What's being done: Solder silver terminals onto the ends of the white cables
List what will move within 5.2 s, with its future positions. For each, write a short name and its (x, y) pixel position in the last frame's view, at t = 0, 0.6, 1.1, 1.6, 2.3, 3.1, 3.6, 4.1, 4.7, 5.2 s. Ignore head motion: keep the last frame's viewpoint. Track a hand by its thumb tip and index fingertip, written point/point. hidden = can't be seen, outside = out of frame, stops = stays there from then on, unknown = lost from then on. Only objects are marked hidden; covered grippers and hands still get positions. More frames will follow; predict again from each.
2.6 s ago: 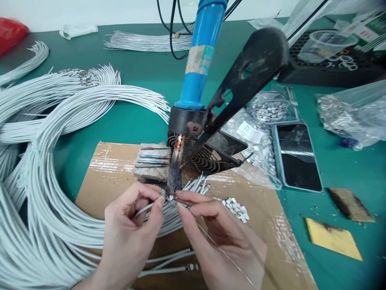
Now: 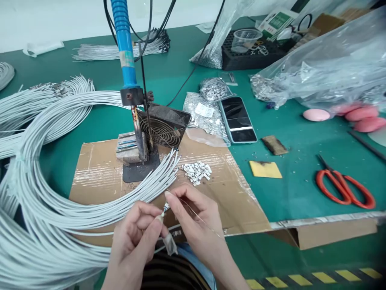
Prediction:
white cable: (157, 222) (158, 229) (166, 277) stops
white cable: hidden hidden (156, 217) (162, 229) (160, 232) (152, 226) (147, 233) (144, 236) (149, 232) (145, 229)
thin solder wire: (200, 218) (205, 229) (256, 201) (244, 212) (212, 219) (205, 230) (202, 227) (208, 235) (207, 228) (201, 239)
small silver terminal: (166, 206) (165, 211) (187, 275) stops
left hand: (164, 213)/(162, 216) (166, 229)/(163, 226) (150, 234)/(162, 233) (155, 231)/(162, 226) (169, 219)/(170, 243) (169, 212)/(160, 234) (174, 221)/(162, 238) (173, 227)/(157, 247) (160, 217)/(160, 238) (170, 214)/(163, 221)
right hand: (168, 192)/(171, 211) (168, 201)/(174, 221) (274, 181)/(227, 182) (238, 186)/(207, 199) (182, 209)/(186, 223) (168, 216)/(163, 216) (168, 225)/(164, 228) (168, 231)/(166, 242) (168, 218)/(167, 230) (174, 216)/(164, 222)

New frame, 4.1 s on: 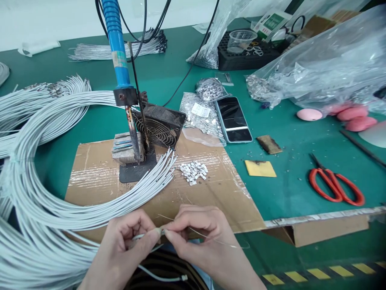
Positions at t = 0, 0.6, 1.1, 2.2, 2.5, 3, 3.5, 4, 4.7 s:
white cable: (139, 236) (144, 233) (141, 230) (144, 223) (135, 213) (136, 215) (138, 218) stops
thin solder wire: (202, 234) (202, 228) (195, 238) (209, 224) (225, 213) (217, 218) (211, 223) (196, 221) (209, 221)
small silver terminal: hidden hidden hidden hidden hidden (193, 183) (169, 204) (159, 210) (173, 204)
left hand: (168, 226)/(152, 247) (156, 217)/(155, 238) (166, 214)/(158, 221) (167, 212)/(158, 217) (158, 200)/(149, 205) (156, 204)/(151, 207) (160, 206)/(153, 212) (160, 208)/(152, 215) (163, 213)/(154, 216)
right hand: (163, 231)/(161, 242) (163, 218)/(162, 230) (169, 216)/(159, 222) (194, 198)/(188, 212) (192, 181)/(199, 184) (196, 186)/(193, 187) (174, 207)/(168, 208) (163, 212)/(158, 213) (176, 204)/(173, 204)

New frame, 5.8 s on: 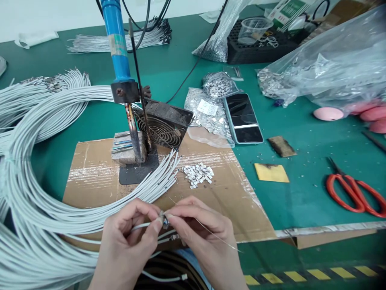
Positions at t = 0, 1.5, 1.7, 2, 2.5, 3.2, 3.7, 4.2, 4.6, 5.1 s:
white cable: (142, 226) (120, 187) (120, 183) (120, 178) stops
thin solder wire: (206, 229) (182, 200) (181, 196) (181, 191) stops
small silver terminal: (165, 221) (144, 176) (144, 172) (144, 169) stops
left hand: (166, 221)/(159, 225) (140, 176)/(136, 182) (139, 172)/(136, 178) (140, 169)/(136, 173) (140, 167)/(136, 172) (140, 166)/(136, 171) (140, 166)/(135, 171) stops
right hand: (166, 215)/(162, 220) (158, 182)/(162, 197) (158, 177)/(162, 191) (158, 172)/(160, 185) (157, 172)/(159, 183) (156, 171)/(158, 181) stops

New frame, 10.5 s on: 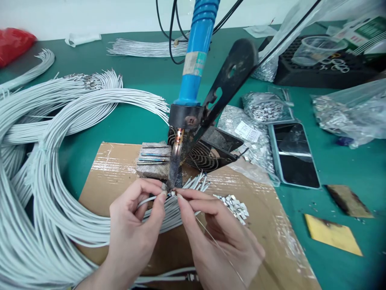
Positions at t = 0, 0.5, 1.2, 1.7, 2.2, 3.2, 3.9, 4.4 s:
white cable: (147, 200) (147, 199) (146, 200) (147, 200) (146, 214) (168, 249) (166, 252) outside
thin solder wire: (214, 242) (214, 241) (213, 240) (212, 240) (224, 257) (224, 264) (223, 269) (272, 263)
small silver terminal: (173, 193) (173, 193) (172, 193) (173, 193) (175, 204) (179, 232) (178, 234) outside
left hand: (163, 191)/(165, 197) (165, 193)/(166, 198) (164, 193)/(165, 199) (167, 192)/(167, 198) (165, 202)/(166, 209) (187, 245)/(169, 245) (185, 248)/(170, 248) outside
right hand: (181, 198)/(182, 212) (181, 198)/(183, 210) (181, 198)/(181, 210) (181, 196)/(181, 208) (192, 199)/(182, 209) (181, 217)/(181, 242) (182, 219)/(180, 241) (290, 241)/(227, 217)

